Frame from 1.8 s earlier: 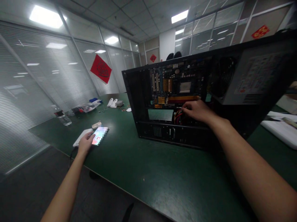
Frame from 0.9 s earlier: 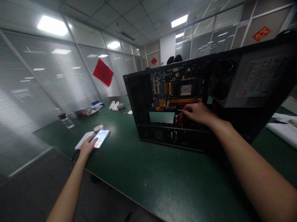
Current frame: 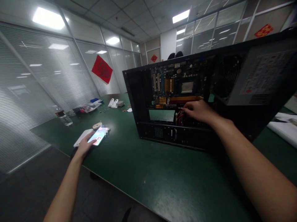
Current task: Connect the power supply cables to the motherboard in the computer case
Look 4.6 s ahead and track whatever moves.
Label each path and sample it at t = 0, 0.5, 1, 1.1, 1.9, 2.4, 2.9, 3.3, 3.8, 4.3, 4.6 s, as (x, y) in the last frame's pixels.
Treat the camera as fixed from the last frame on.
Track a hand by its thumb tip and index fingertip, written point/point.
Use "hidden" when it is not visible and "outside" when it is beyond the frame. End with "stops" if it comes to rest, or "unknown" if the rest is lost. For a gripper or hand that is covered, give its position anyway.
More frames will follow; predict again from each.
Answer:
smartphone with green case: (99, 136) (99, 137) (99, 137) (99, 136) (99, 136) (99, 136) (102, 134) (101, 134) (103, 132) (105, 129) (105, 129)
left hand: (101, 139)/(99, 132) (100, 138)/(98, 132) (99, 137)/(98, 133) (99, 137)/(98, 133) (104, 139)/(98, 134) (105, 140)/(96, 134) (109, 135)/(100, 131) (108, 135)/(100, 132) (111, 128)/(111, 124) (186, 107)/(188, 102) (184, 112)/(188, 104)
right hand: (186, 109)/(186, 111) (186, 110)/(186, 111) (186, 109)/(186, 112) (186, 109)/(186, 112) (185, 109)/(186, 112) (186, 109)/(186, 112) (186, 109)/(185, 111) (187, 105)/(186, 107) (190, 96)/(189, 100) (189, 104)/(180, 97) (188, 110)/(176, 101)

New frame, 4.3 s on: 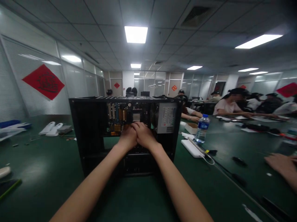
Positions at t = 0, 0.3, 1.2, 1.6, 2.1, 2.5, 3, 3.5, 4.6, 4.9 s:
multicolored power cable bundle: hidden hidden hidden (134, 141) (135, 144) (137, 144) (137, 146) (134, 144) (130, 140) (126, 140)
left hand: (140, 136)/(141, 131) (139, 140)/(142, 132) (141, 142)/(145, 138) (132, 133)/(137, 132) (136, 140)/(135, 140) (138, 141)/(135, 143) (137, 136)/(136, 140) (138, 129)/(136, 138) (125, 127)/(124, 126) (122, 132)/(122, 130)
right hand: (141, 134)/(134, 127) (141, 139)/(131, 131) (141, 137)/(132, 132) (145, 135)/(139, 136) (144, 140)/(142, 142) (143, 140)/(140, 142) (146, 151)/(146, 151) (142, 144)/(139, 143) (144, 154)/(136, 153) (133, 150)/(135, 152)

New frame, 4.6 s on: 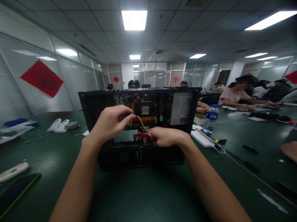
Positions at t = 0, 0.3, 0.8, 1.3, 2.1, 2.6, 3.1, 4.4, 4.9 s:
multicolored power cable bundle: (143, 133) (142, 133) (156, 133) (159, 131) (158, 135) (157, 135) (151, 134) (147, 136) (145, 136)
left hand: (139, 119)/(137, 118) (139, 124)/(137, 122) (144, 133)/(143, 129) (151, 129)/(148, 115) (152, 134)/(156, 112) (150, 137)/(154, 117) (146, 137)/(152, 121) (143, 128)/(145, 121) (148, 130)/(145, 138)
right hand: (158, 146)/(149, 145) (151, 142)/(150, 144) (152, 115)/(156, 125) (159, 114)/(160, 134) (150, 119)/(152, 131) (147, 121)/(151, 133) (143, 138)/(145, 138) (146, 126)/(142, 123) (153, 131)/(150, 130)

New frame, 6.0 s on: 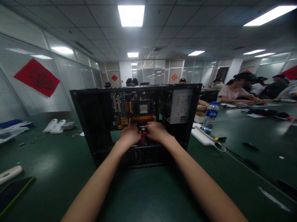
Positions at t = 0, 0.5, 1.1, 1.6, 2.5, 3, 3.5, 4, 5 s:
left hand: (144, 132)/(142, 135) (144, 132)/(141, 134) (145, 132)/(143, 136) (144, 130)/(143, 135) (146, 130)/(144, 133) (148, 134)/(145, 142) stops

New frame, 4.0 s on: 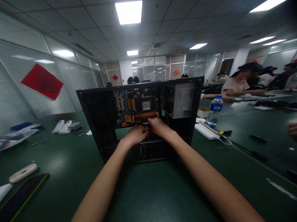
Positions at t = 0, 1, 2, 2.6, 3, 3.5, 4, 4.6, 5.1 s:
left hand: (152, 133)/(149, 137) (151, 133)/(148, 136) (151, 130)/(148, 134) (151, 130)/(147, 134) (151, 130)/(148, 133) (151, 130)/(148, 133) (147, 125)/(144, 128) stops

